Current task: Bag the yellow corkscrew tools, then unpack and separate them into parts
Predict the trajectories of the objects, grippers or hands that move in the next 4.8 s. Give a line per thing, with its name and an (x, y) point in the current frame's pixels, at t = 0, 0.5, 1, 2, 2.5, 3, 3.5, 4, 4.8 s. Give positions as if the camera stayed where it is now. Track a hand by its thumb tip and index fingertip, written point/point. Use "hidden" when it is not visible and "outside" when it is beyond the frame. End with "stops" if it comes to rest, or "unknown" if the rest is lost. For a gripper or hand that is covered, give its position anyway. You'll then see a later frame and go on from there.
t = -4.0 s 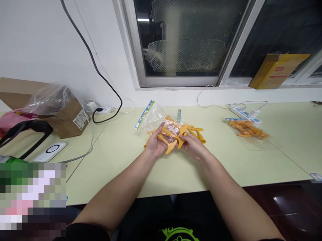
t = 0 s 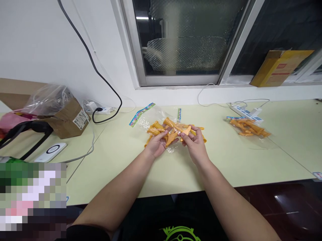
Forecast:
clear plastic bag of yellow tools: (161, 128) (159, 126) (159, 125) (157, 126) (157, 128) (164, 118) (182, 117) (172, 125) (170, 126)
left hand: (169, 131)/(170, 126) (167, 129)/(170, 124) (166, 128)/(173, 129) (169, 130)/(169, 125) (163, 127)/(166, 122) (162, 131)/(170, 125) (160, 127)/(168, 125) (163, 127)/(163, 121) (161, 125)/(160, 121)
right hand: (182, 133)/(188, 128) (181, 133)/(184, 130) (179, 135)/(183, 130) (173, 139)/(173, 134) (169, 136)/(171, 131) (170, 102)/(177, 110) (178, 88)/(185, 87) (190, 115)/(188, 112) (185, 126)/(189, 124)

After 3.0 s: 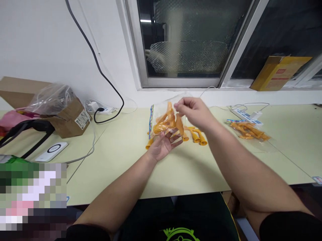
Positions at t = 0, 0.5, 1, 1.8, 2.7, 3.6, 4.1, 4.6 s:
clear plastic bag of yellow tools: (167, 119) (185, 119) (173, 126) (172, 128) (176, 124) (173, 125) stops
left hand: (165, 132)/(172, 126) (162, 129)/(170, 127) (165, 129)/(165, 122) (163, 126)/(162, 123) (170, 137)/(160, 119) (166, 130)/(162, 123) (165, 128)/(162, 122) (168, 134)/(163, 122)
right hand: (174, 104)/(180, 112) (182, 91)/(189, 90) (192, 117)/(191, 114) (187, 127)/(190, 126) (193, 121)/(196, 124) (189, 128)/(190, 129) (189, 130)/(192, 134) (187, 129)/(185, 130)

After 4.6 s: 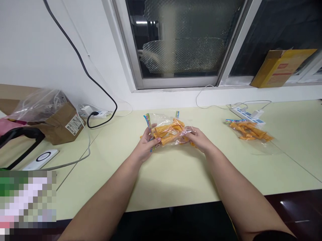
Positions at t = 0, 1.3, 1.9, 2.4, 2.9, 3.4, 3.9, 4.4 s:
clear plastic bag of yellow tools: (168, 130) (165, 133) (165, 131) (167, 135) (171, 143) (161, 132) (159, 131) (158, 130)
left hand: (161, 139)/(156, 125) (154, 129)/(155, 125) (162, 140)/(153, 123) (159, 138)/(157, 124) (164, 138)/(168, 135) (151, 130)/(156, 126) (142, 127)/(150, 123) (139, 126)/(149, 123)
right hand: (181, 132)/(180, 133) (183, 132)/(182, 133) (187, 129)/(191, 133) (184, 132)/(184, 133) (188, 130)/(187, 129) (200, 123)/(199, 123) (197, 134)/(197, 132) (184, 135)/(187, 133)

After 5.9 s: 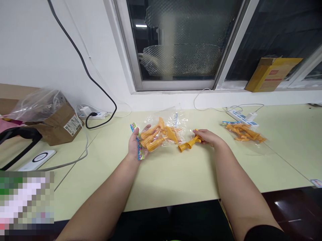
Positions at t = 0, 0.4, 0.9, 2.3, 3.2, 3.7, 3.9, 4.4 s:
clear plastic bag of yellow tools: (159, 134) (159, 134) (160, 135) (159, 132) (158, 134) (161, 141) stops
bunch of yellow corkscrew tools: (189, 143) (188, 145) (185, 149) (187, 167) (202, 157) (201, 139) (196, 135) (193, 131)
left hand: (140, 128)/(150, 125) (140, 128)/(150, 124) (140, 128)/(150, 125) (136, 128)/(148, 126) (137, 129)/(149, 127) (143, 130)/(153, 128) (144, 129)/(154, 128) (145, 129)/(157, 128)
right hand: (191, 131)/(196, 137) (190, 135)/(197, 141) (188, 146)/(187, 139) (198, 165)/(196, 162) (209, 147)/(210, 140) (213, 126)/(210, 121) (206, 121)/(201, 115) (201, 121)/(199, 120)

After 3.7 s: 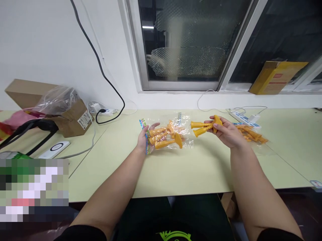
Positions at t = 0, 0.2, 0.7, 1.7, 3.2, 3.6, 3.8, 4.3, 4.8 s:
clear plastic bag of yellow tools: (166, 136) (166, 135) (168, 136) (169, 137) (170, 137) (170, 137) (169, 138) (171, 137) (175, 139)
bunch of yellow corkscrew tools: (206, 127) (202, 122) (198, 124) (190, 125) (193, 125) (192, 124) (191, 126) (185, 131) hidden
left hand: (150, 125)/(159, 124) (150, 125)/(160, 124) (151, 124)/(162, 124) (152, 124)/(164, 124) (158, 127)/(168, 127) (159, 127)/(169, 128) (158, 127)/(168, 127) (158, 127)/(167, 127) (164, 131)/(170, 130)
right hand: (216, 124)/(213, 119) (209, 118)/(205, 113) (204, 119)/(203, 118) (198, 121)/(197, 121) (197, 121)/(199, 121) (197, 124)/(200, 124) (196, 126)/(199, 121) (188, 130)/(190, 126) (188, 125)/(187, 131)

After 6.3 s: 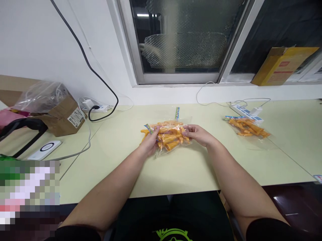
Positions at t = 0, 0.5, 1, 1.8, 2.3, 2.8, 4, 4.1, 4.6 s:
clear plastic bag of yellow tools: (170, 137) (169, 137) (168, 135) (174, 136) (207, 113) (218, 122) stops
small cluster of yellow corkscrew tools: (144, 134) (144, 134) (144, 134) (144, 134) (144, 134) (144, 134) (156, 132) (157, 132) (163, 134)
left hand: (161, 126)/(166, 128) (167, 135)/(167, 127) (161, 126)/(165, 128) (162, 128)/(167, 127) (163, 130)/(166, 127) (161, 130)/(161, 126) (163, 141)/(163, 131) (164, 141)/(165, 132) (173, 143)/(172, 134)
right hand: (182, 134)/(181, 131) (182, 131)/(184, 130) (189, 121)/(187, 123) (189, 126)/(192, 129) (219, 112)/(222, 118) (238, 119)/(241, 121) (172, 141)/(168, 132) (173, 140)/(169, 133) (177, 137)/(179, 136)

